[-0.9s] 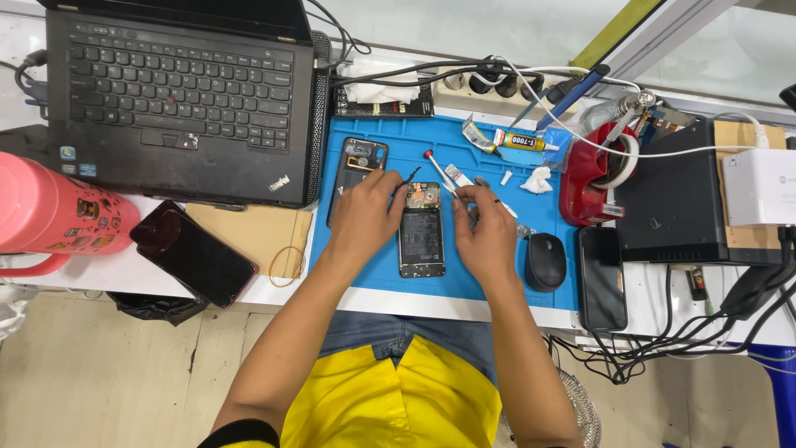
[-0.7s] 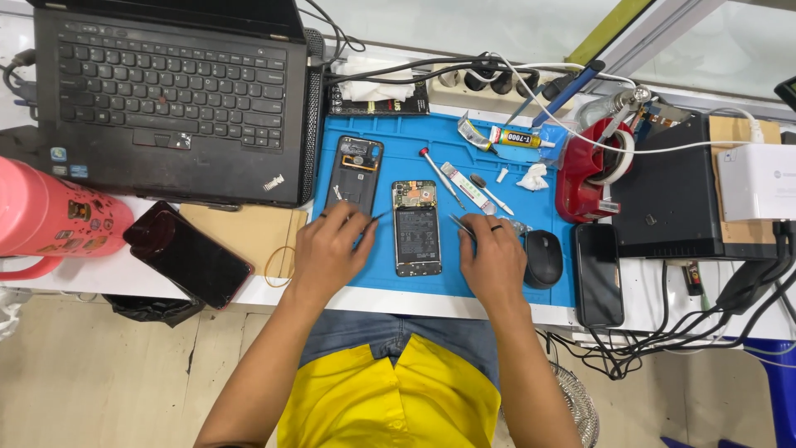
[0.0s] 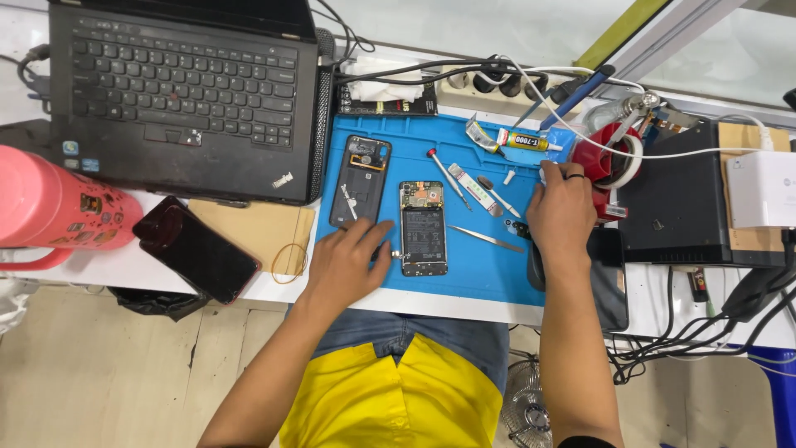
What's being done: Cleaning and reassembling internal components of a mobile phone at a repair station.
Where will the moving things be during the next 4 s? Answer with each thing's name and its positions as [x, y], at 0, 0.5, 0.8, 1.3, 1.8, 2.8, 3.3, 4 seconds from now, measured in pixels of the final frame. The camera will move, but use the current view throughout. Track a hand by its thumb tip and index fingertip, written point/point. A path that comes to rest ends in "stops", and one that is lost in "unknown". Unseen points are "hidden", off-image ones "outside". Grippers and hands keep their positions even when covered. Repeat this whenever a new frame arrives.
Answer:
crumpled white tissue: [544, 175] [500, 175] [427, 170] [422, 173] [432, 177] [417, 182] [415, 182] [411, 198]
left hand: [386, 243]/[391, 227] [392, 212]/[402, 197] [404, 174]/[414, 157] [412, 172]/[413, 166] [391, 199]/[395, 190] [391, 206]/[393, 200] stops
right hand: [542, 188]/[543, 169] [511, 181]/[504, 168] [439, 169]/[432, 156] [430, 176]/[423, 163] [430, 176]/[418, 169] [418, 187]/[410, 170] [417, 187]/[409, 171] [413, 196]/[401, 191]

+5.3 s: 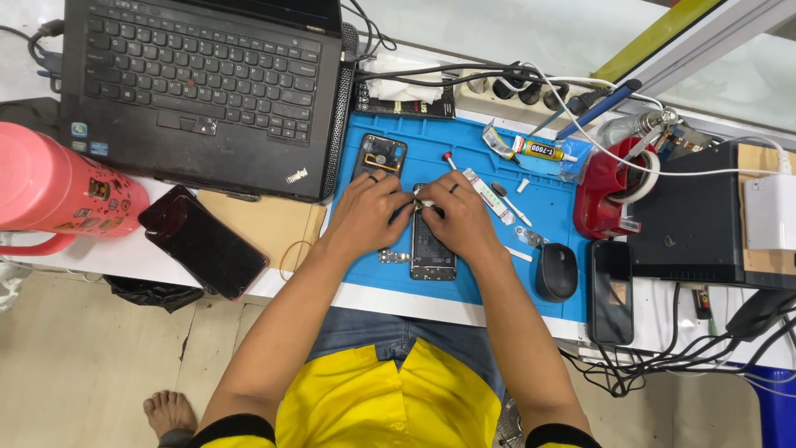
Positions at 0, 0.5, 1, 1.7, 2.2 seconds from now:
crumpled white tissue: [427, 203] [445, 187] [440, 194] [425, 199] [427, 199]
right hand: [432, 200]/[423, 198] [442, 187]/[431, 179] [436, 190]/[426, 183] [430, 201]/[419, 187] [427, 202]/[420, 189]

